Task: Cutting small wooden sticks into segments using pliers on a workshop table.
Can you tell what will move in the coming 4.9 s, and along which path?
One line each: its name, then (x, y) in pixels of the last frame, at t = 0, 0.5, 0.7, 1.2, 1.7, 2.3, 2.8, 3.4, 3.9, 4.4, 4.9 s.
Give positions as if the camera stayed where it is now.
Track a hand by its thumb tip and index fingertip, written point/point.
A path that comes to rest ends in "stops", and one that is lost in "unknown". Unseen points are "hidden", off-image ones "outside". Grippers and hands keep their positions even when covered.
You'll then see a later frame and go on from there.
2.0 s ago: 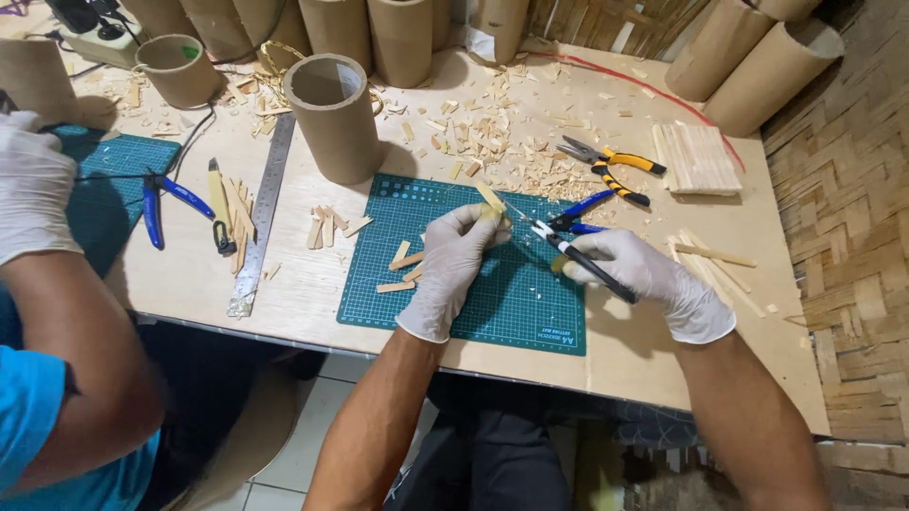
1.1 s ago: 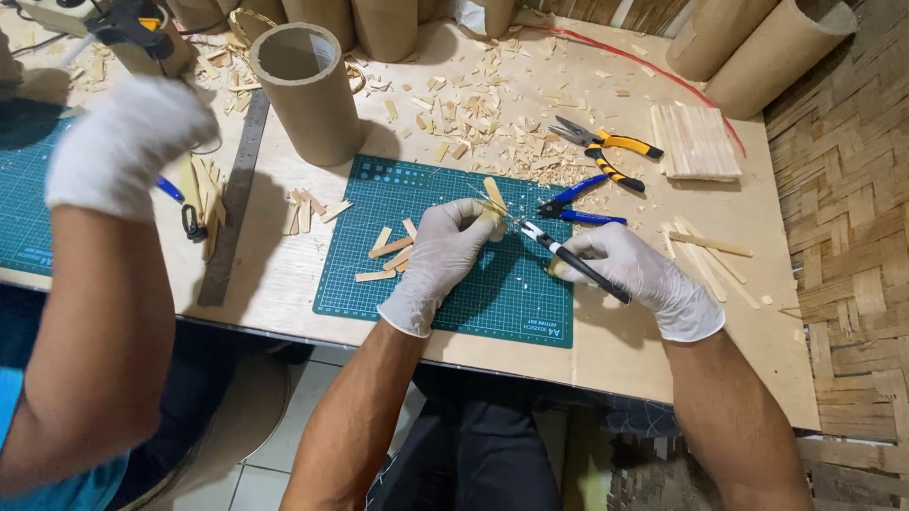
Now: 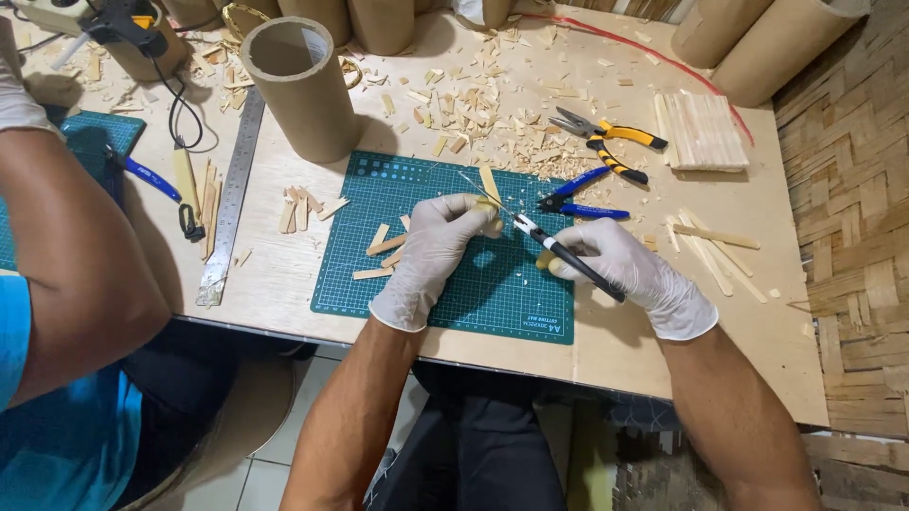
pale flat wooden stick: (489, 185) (490, 186) (489, 185) (490, 185) (484, 178) (469, 167) (505, 192) (501, 203) (494, 192) (495, 193) (486, 190)
left hand: (500, 211)/(504, 215) (499, 212)/(502, 215) (497, 211)/(502, 216) (499, 210)/(504, 212) (493, 198)/(496, 198) (485, 181)/(485, 183) (511, 215)/(508, 211) (505, 208)/(502, 199) (494, 195)/(478, 204) (498, 191)/(483, 205) (489, 190)/(477, 201)
right hand: (541, 266)/(542, 262) (537, 270)/(549, 272) (536, 269)/(552, 273) (533, 266)/(551, 271) (536, 265)/(537, 256) (538, 275)/(551, 223) (516, 206)/(515, 188) (517, 187)/(513, 180) (502, 198)/(511, 187) (507, 199)/(514, 195) (498, 200)/(501, 205)

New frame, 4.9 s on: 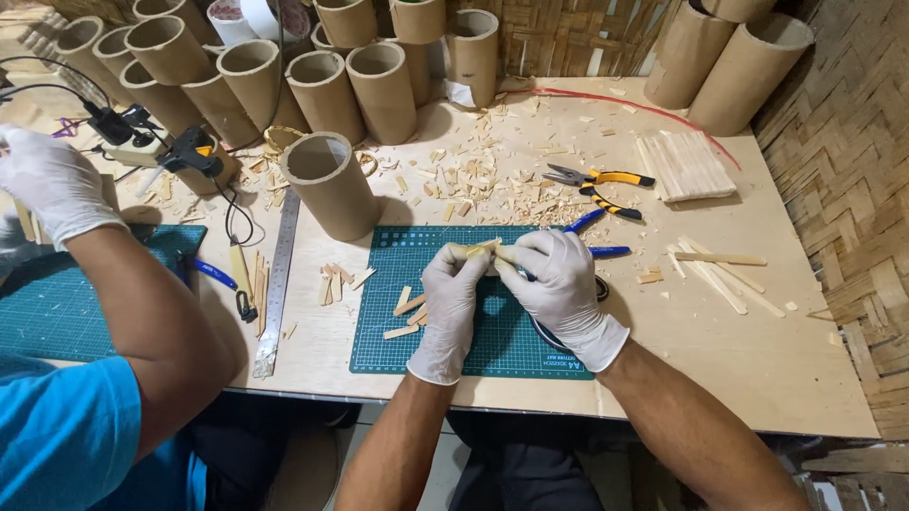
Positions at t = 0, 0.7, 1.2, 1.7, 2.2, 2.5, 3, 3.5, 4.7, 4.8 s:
blue-handled cutting pliers: (588, 234) (588, 234) (588, 234) (588, 234) (588, 234) (588, 234) (577, 245) (580, 205) (504, 250) (505, 251)
pale flat wooden stick: (489, 247) (494, 246) (491, 249) (507, 248) (440, 233) (452, 225) (468, 236) (463, 237) (469, 241) (470, 241)
left hand: (492, 247)/(483, 258) (500, 247)/(489, 256) (497, 249)/(489, 256) (505, 256)/(507, 248) (445, 237)/(443, 226) (455, 233)/(455, 230) (474, 240)/(472, 236) (470, 240)/(467, 234) (475, 251)/(473, 243) (474, 251)/(472, 244)
right hand: (499, 254)/(502, 258) (505, 246)/(510, 240) (505, 247)/(503, 247) (520, 239)/(523, 236) (559, 222)/(559, 216) (608, 256)/(603, 222) (577, 258)/(579, 217) (570, 230)/(573, 186) (518, 260)/(518, 220) (518, 261)/(518, 220)

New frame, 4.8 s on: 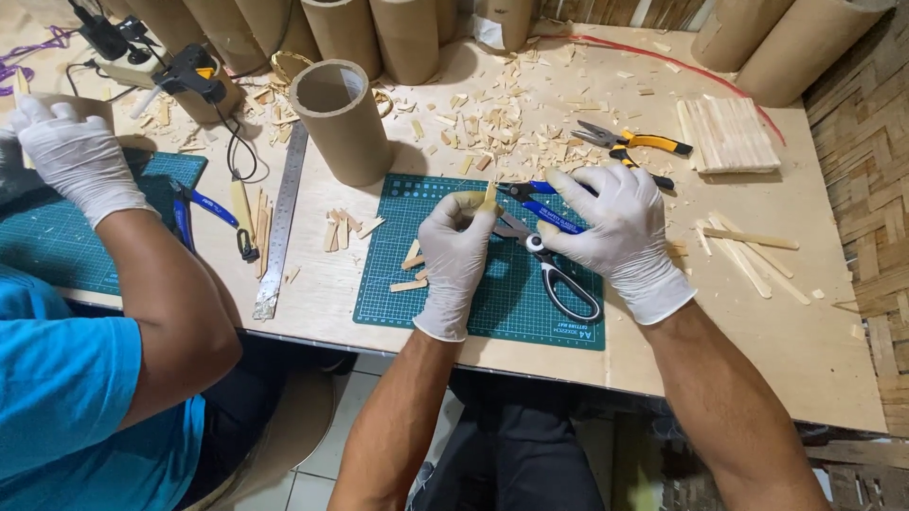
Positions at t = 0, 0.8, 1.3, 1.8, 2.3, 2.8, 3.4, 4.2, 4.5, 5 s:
blue-handled cutting pliers: (541, 202) (538, 206) (539, 203) (537, 204) (540, 201) (541, 203) (583, 183) (580, 181) (580, 183) (590, 216)
left hand: (495, 204)/(493, 196) (497, 203)/(494, 194) (495, 201)/(493, 192) (501, 200)/(496, 192) (498, 202)/(495, 193) (503, 202)/(498, 194) (497, 198)/(496, 188) (326, 232)/(314, 227) (391, 261)/(382, 244) (422, 259)/(415, 261)
right hand: (540, 219)/(546, 175) (533, 224)/(540, 190) (539, 224)/(547, 178) (537, 224)/(543, 180) (541, 222)/(548, 177) (540, 217)/(546, 181) (567, 196)/(577, 167) (562, 195)/(579, 170) (568, 209)/(590, 154) (577, 237)/(576, 198)

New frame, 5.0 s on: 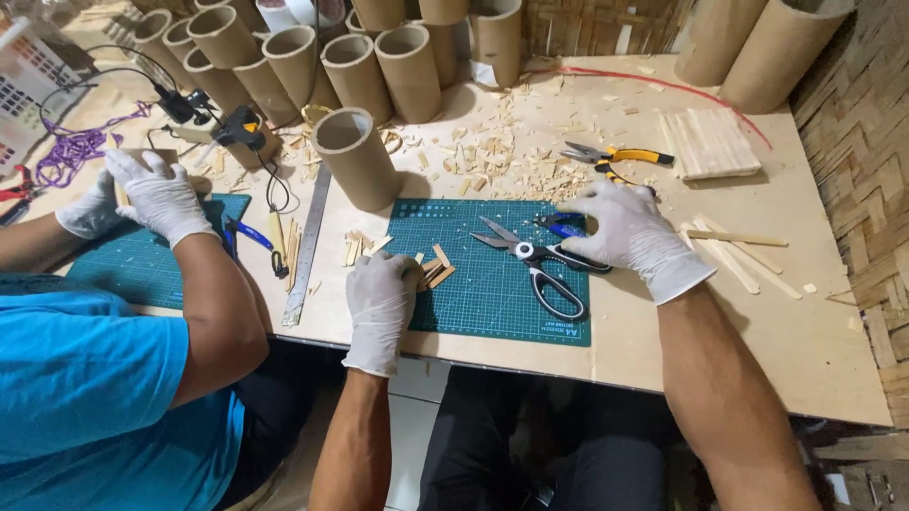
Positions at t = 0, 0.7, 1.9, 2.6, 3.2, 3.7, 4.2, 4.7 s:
black and white scissors: (528, 253) (530, 251) (538, 246) (537, 184) (543, 179) (517, 232) (543, 199) (522, 218)
blue-handled cutting pliers: (565, 224) (597, 218) stops
short brownish wooden stick: hidden hidden hidden (519, 236) (523, 228) (516, 212) (490, 163) (482, 166)
left hand: (424, 272)/(417, 274) (410, 265)/(412, 264) (405, 264)/(408, 261) (502, 232)/(516, 228) (512, 218)/(520, 218) (530, 213)/(526, 216) (493, 161)/(500, 171) (483, 165)/(489, 179)
right hand: (560, 245)/(559, 211) (550, 300)/(565, 259) (557, 279)/(551, 239) (524, 240)/(537, 189) (525, 235)/(539, 181) (526, 238)/(529, 191) (526, 230)/(533, 203) (510, 250)/(518, 224)

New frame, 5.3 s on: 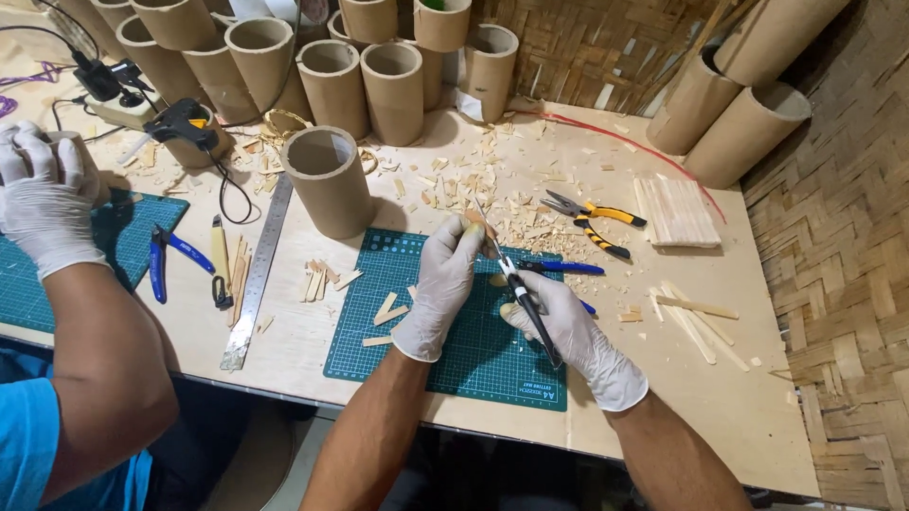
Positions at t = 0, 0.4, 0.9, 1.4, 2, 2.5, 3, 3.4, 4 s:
black and white scissors: (510, 271) (512, 272) (511, 273) (511, 273) (511, 272) (517, 269) (517, 264) (514, 266) (587, 221)
short brownish wooden stick: (479, 221) (481, 222) (481, 224) (485, 225) (487, 228) (495, 233) (496, 229) (490, 231) hidden
left hand: (485, 223)/(491, 238) (484, 222)/(490, 238) (487, 225)/(493, 238) (491, 226)/(499, 239) (488, 224)/(499, 238) (501, 226)/(503, 242) (507, 231)/(506, 240) (506, 226)/(504, 238) (445, 238)/(445, 225)
right hand: (498, 311)/(501, 280) (498, 313)/(501, 279) (497, 309)/(501, 280) (497, 312)/(507, 287) (501, 308)/(505, 280) (496, 303)/(513, 265) (506, 294)/(518, 260) (493, 306)/(511, 257) (553, 248)/(576, 252)

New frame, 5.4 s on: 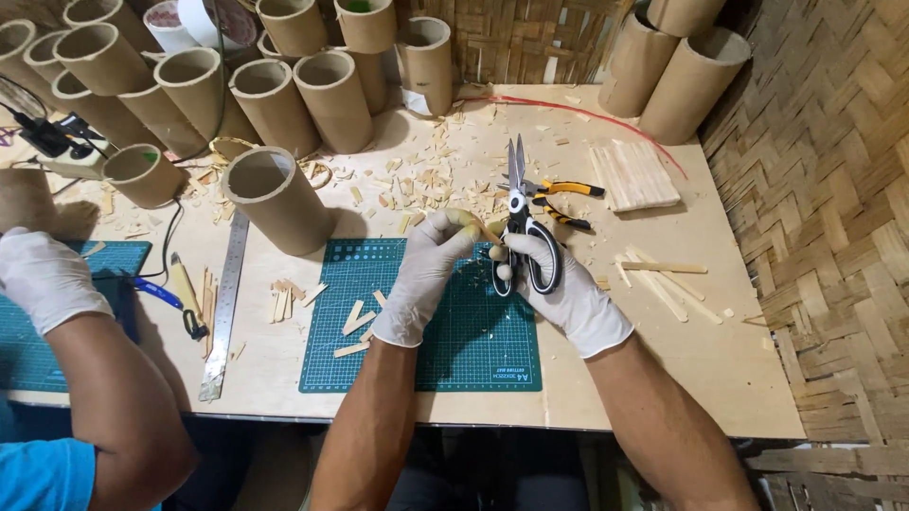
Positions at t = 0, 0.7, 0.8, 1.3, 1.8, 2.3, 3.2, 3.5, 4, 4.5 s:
black and white scissors: (518, 209) (530, 204) (533, 200) (534, 200) (521, 207) (523, 207) (508, 223) (481, 242) stops
short brownish wooden stick: (487, 233) (487, 234) (487, 235) (491, 230) (474, 223) (484, 231) (458, 194) (453, 190) (458, 195) (460, 196)
left hand: (492, 227)/(485, 223) (495, 226)/(491, 227) (492, 222)/(489, 226) (498, 228)/(497, 224) (476, 219)/(471, 226) (494, 235)/(493, 231) (458, 211)/(459, 212) (454, 209)/(454, 212) (462, 211)/(458, 215) (463, 216)/(459, 218)
right hand: (502, 241)/(503, 233) (491, 243)/(511, 211) (492, 246)/(508, 228) (500, 245)/(507, 230) (500, 239)/(506, 234) (488, 249)/(503, 218) (493, 263)/(500, 249) (470, 280)/(471, 255) stops

